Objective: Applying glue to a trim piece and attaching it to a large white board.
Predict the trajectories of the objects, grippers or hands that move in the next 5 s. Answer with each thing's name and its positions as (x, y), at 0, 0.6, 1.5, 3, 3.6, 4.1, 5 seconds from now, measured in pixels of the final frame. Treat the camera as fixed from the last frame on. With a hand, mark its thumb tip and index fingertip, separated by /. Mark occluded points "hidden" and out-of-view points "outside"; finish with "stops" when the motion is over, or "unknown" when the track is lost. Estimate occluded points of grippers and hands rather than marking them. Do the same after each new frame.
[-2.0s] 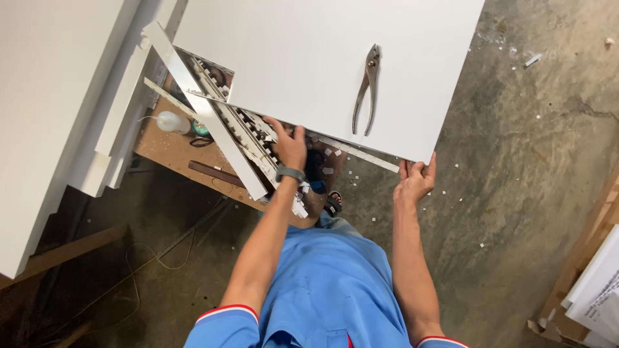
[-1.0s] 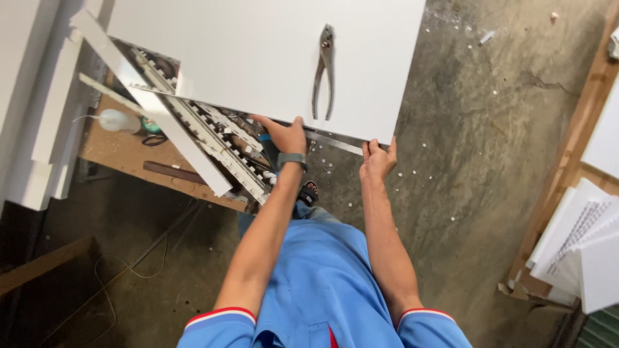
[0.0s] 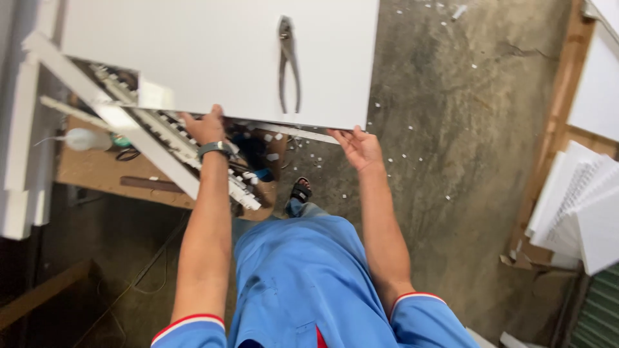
thin white trim strip with printed end: (232, 119) (257, 116) (221, 137) (238, 155) (256, 128) (287, 113) (230, 160)
translucent plastic glue bottle: (85, 140) (85, 140) (85, 140) (85, 140) (85, 140) (56, 159) (322, 239)
left hand: (216, 108)/(181, 107) (199, 103)/(181, 95) (224, 134)/(206, 133) (281, 154)/(254, 157) (191, 126)/(175, 127) (142, 139)/(106, 132) (337, 171)/(308, 162)
right hand: (353, 124)/(342, 122) (371, 119)/(361, 118) (330, 143)/(329, 128) (351, 145)/(344, 166) (378, 129)/(371, 143) (402, 115)/(389, 127) (326, 192)/(323, 152)

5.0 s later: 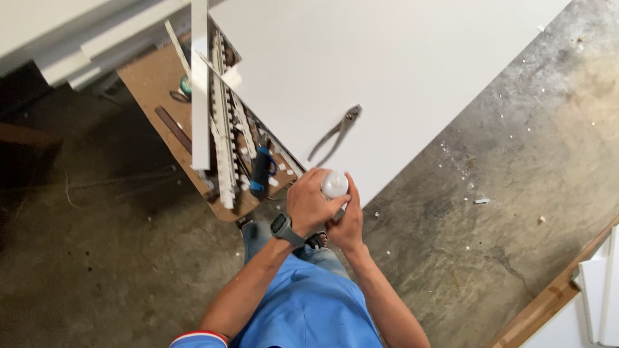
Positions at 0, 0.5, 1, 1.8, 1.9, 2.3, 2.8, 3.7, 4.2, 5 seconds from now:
thin white trim strip with printed end: (273, 138) (259, 142) (274, 125) (297, 112) (295, 111) (296, 111) (299, 116) (296, 115) (301, 117) (303, 113)
translucent plastic glue bottle: (335, 186) (387, 151) (405, 87) (405, 87) (405, 87) (405, 87) (405, 87) (414, 88) (363, 57) (247, 60)
left hand: (348, 199)/(332, 175) (244, 143)/(241, 137) (224, 62)/(230, 70) (253, 51)/(254, 58) (253, 50)/(254, 58) (250, 49)/(251, 58) (252, 53)/(253, 62) (249, 55)/(251, 64) (250, 54)/(252, 61) (254, 51)/(252, 60)
right hand: (324, 212)/(349, 176) (365, 148)/(390, 139) (397, 200)/(418, 205) (375, 192)/(388, 199) (373, 191)/(387, 197) (374, 190)/(386, 196) (377, 190)/(389, 193) (402, 127)/(446, 133) (377, 106)/(396, 104) (268, 108)/(286, 103)

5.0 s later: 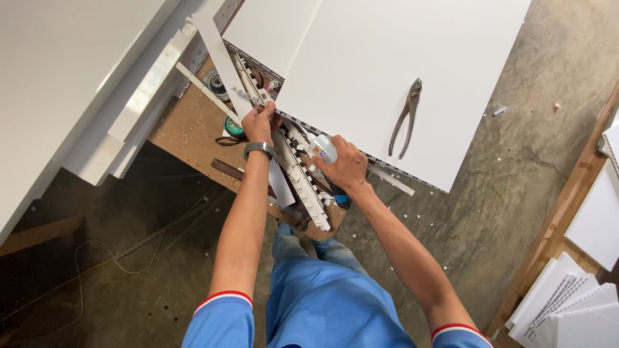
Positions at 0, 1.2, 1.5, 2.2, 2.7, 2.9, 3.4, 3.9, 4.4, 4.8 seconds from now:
translucent plastic glue bottle: (323, 149) (309, 140) (305, 139) (298, 134) (293, 131) (291, 131) (292, 131) (299, 130) (296, 132) (293, 132)
right hand: (315, 158)/(331, 145) (311, 150)/(326, 141) (310, 150)/(323, 138) (310, 146)/(317, 133) (309, 145)/(312, 131) (311, 146)/(312, 129) (308, 144)/(311, 124) (305, 138)/(322, 119) (305, 139)/(316, 120) (302, 140)/(312, 120)

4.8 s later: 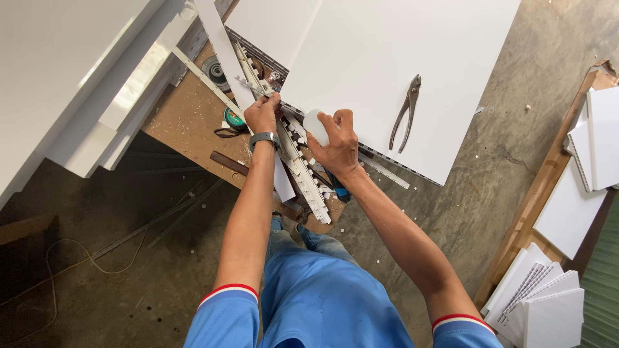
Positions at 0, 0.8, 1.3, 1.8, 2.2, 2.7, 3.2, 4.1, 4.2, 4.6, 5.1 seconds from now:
translucent plastic glue bottle: (317, 126) (326, 130) (328, 132) (338, 138) (340, 140) (347, 147) (358, 152) (365, 159) (366, 159) (368, 161) (375, 167)
right hand: (310, 133)/(321, 113) (316, 136)/(331, 120) (318, 139)/(331, 122) (329, 143)/(343, 128) (330, 145)/(344, 130) (338, 150)/(352, 136) (348, 155)/(363, 142) (355, 161)/(371, 149) (355, 162)/(370, 151) (358, 163)/(374, 152) (365, 169)/(382, 158)

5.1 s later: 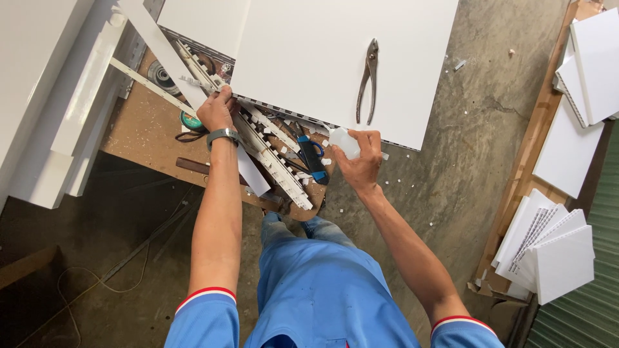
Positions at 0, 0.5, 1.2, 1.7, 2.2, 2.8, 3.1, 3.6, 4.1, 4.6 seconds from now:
translucent plastic glue bottle: (344, 143) (358, 148) (361, 149) (367, 153) (368, 154) (376, 157) (380, 160) (387, 161) (395, 165) (394, 165)
right hand: (335, 147)/(349, 133) (349, 151)/(363, 139) (351, 152)/(366, 140) (357, 156)/(372, 145) (357, 155)/(373, 145) (366, 159)/(382, 149) (370, 161)/(387, 151) (377, 162)/(394, 153) (384, 165)/(400, 157) (383, 165)/(399, 158)

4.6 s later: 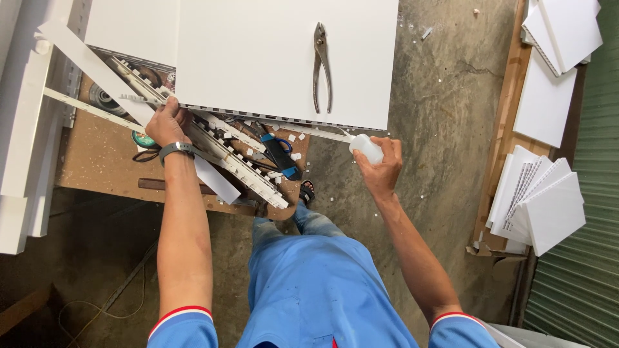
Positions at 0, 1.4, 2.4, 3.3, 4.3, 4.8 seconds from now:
thin white trim strip with printed end: (253, 116) (247, 114) (244, 114) (241, 112) stops
translucent plastic glue bottle: (367, 149) (382, 149) (389, 150) (394, 150) (397, 150) (406, 150)
right hand: (356, 151)/(370, 141) (371, 151)/(387, 141) (378, 152)/(394, 142) (384, 152)/(398, 143) (387, 151)/(402, 142) (396, 151)/(411, 143)

